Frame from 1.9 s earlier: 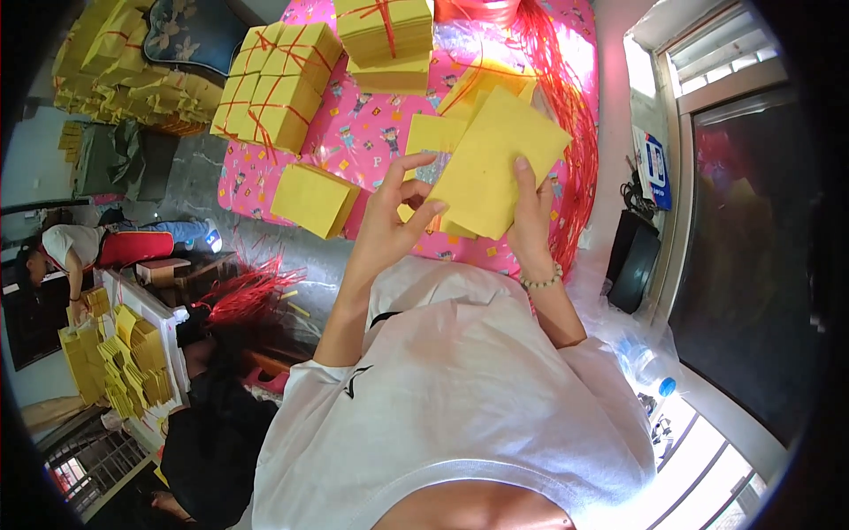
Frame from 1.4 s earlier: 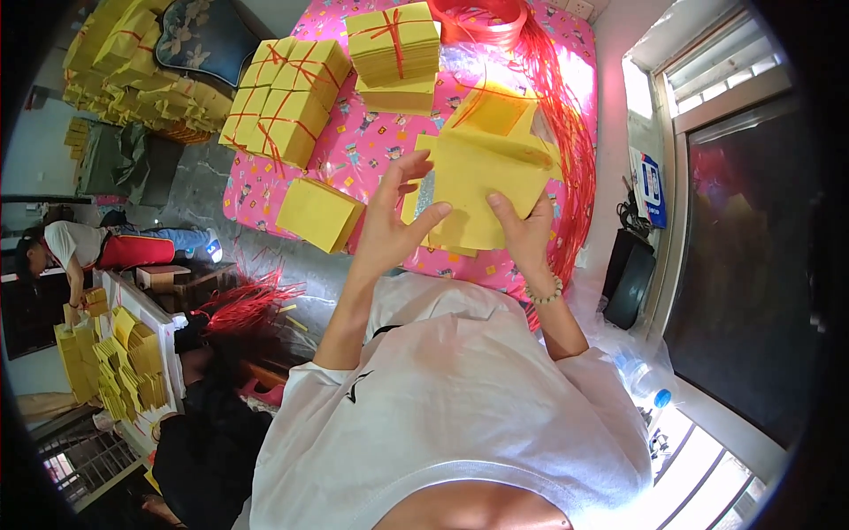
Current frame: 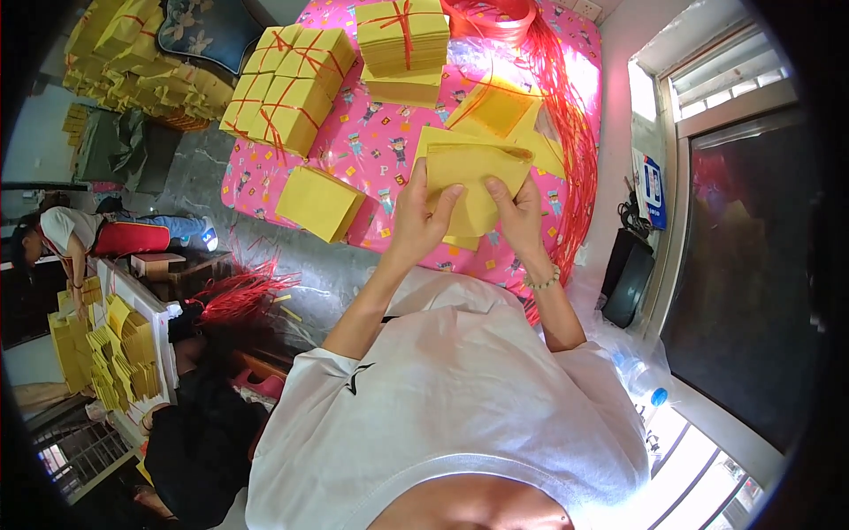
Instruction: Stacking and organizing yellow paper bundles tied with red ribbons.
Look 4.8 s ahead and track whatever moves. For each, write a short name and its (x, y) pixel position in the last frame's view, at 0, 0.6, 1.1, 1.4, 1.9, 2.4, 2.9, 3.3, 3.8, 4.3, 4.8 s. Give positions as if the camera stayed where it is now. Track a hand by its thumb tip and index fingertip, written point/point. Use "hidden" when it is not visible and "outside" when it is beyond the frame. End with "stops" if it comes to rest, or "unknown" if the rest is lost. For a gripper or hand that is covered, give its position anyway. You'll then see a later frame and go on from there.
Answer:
folded yellow paper sheets: (474, 188) (472, 180) (475, 178) (473, 188) (463, 193) (457, 190) (451, 180) (446, 174) (454, 202) (420, 202) (385, 198)
left hand: (458, 186)/(447, 161) (465, 161)/(458, 138) (467, 162)/(457, 136) (462, 176)/(451, 148) (452, 178)/(442, 141) (447, 169)/(443, 145) (440, 161)/(439, 143) (433, 157)/(426, 132) (441, 186)/(433, 158) (408, 188)/(401, 164) (370, 187)/(361, 162)
right hand: (489, 180)/(492, 157) (503, 150)/(492, 139) (506, 151)/(494, 139) (503, 154)/(492, 144) (492, 168)/(480, 163) (481, 182)/(468, 186) (472, 196)/(462, 199) (471, 203)/(459, 203) (496, 162)/(483, 171) (464, 179)/(455, 192) (422, 207)/(417, 216)

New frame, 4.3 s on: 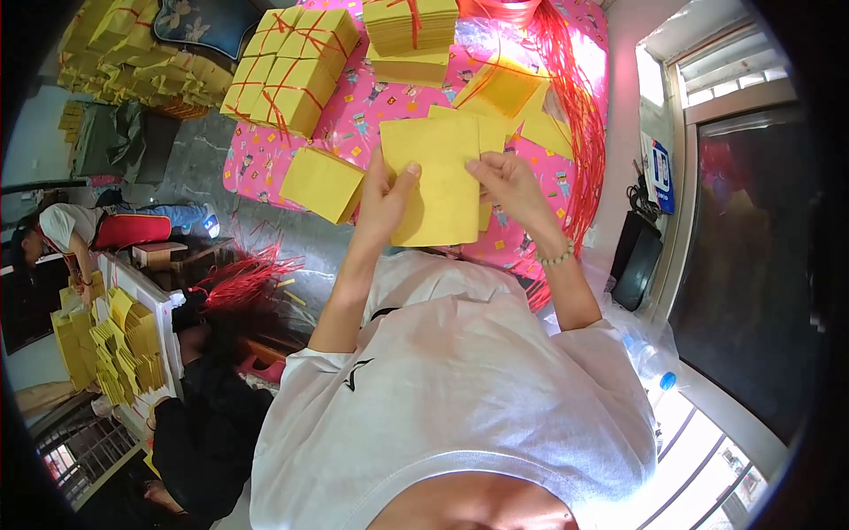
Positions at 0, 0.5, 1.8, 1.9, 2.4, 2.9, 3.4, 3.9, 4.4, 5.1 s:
folded yellow paper sheets: (431, 180) (394, 176) (311, 189) (313, 188) (325, 187) stops
left hand: (420, 166)/(412, 142) (380, 164)/(370, 139) (336, 222)/(323, 216) (338, 221)/(325, 216) (348, 220)/(337, 216) (349, 220)/(324, 212) (347, 221)/(338, 188) (348, 218)/(338, 184) (353, 209)/(330, 181) (430, 220)/(436, 197)
right hand: (476, 157)/(466, 170) (433, 185)/(427, 195) (341, 184)/(346, 172) (345, 184)/(346, 170) (359, 181)/(361, 170) (362, 180)/(369, 169) (357, 185)/(366, 171) (364, 181)/(375, 169) (460, 187)/(465, 175) (477, 223)/(486, 202)

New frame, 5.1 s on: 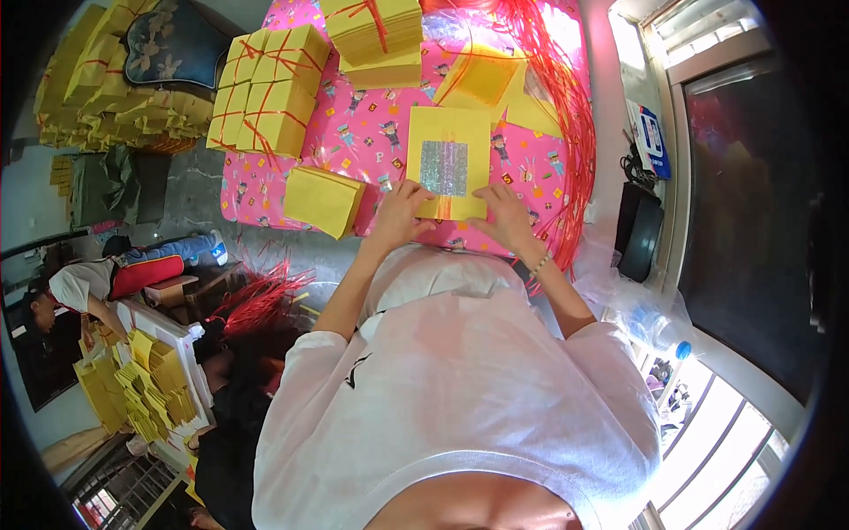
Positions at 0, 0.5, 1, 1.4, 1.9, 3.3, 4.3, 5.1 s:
yellow paper sheets with silver foil patch: (446, 164) (447, 164) (447, 165) (446, 165) (453, 145) (456, 159) (450, 156) (462, 161)
left hand: (429, 220)/(431, 197) (429, 213)/(426, 206) (429, 206)/(425, 202) (429, 208)/(424, 202) (427, 175)/(433, 156) (444, 150)/(444, 132) (441, 142)/(441, 124) (443, 153)/(440, 126)
right hand: (475, 216)/(481, 194) (475, 216)/(478, 210) (475, 209)/(478, 206) (474, 206)/(479, 203) (481, 169)/(503, 139) (468, 149)/(467, 134) (463, 145)/(461, 132) (489, 131)/(478, 121)

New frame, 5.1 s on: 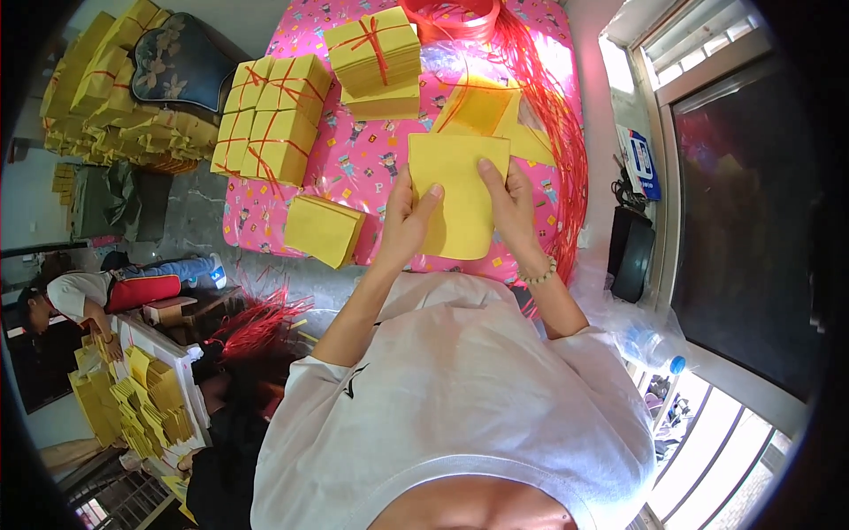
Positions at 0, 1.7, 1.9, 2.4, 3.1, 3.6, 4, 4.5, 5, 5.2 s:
yellow paper sheets with silver foil patch: (458, 195) (446, 168) (445, 171) (462, 192) (532, 207) (521, 211) stops
left hand: (440, 186)/(437, 160) (433, 158)/(432, 145) (430, 162)/(426, 146) (451, 179)/(450, 162) (438, 180)/(432, 166) (375, 151)/(369, 145) (330, 87)/(335, 90) (346, 78)/(342, 78) (373, 117)/(352, 91) (376, 119)/(351, 93)
right hand: (483, 164)/(472, 155) (475, 196)/(468, 209) (478, 200)/(469, 210) (497, 183)/(488, 193) (552, 221)/(549, 216) (539, 217)/(535, 215) (444, 64)/(447, 60) (369, 45)/(384, 37) (372, 44)/(386, 40) (374, 34)/(388, 32)

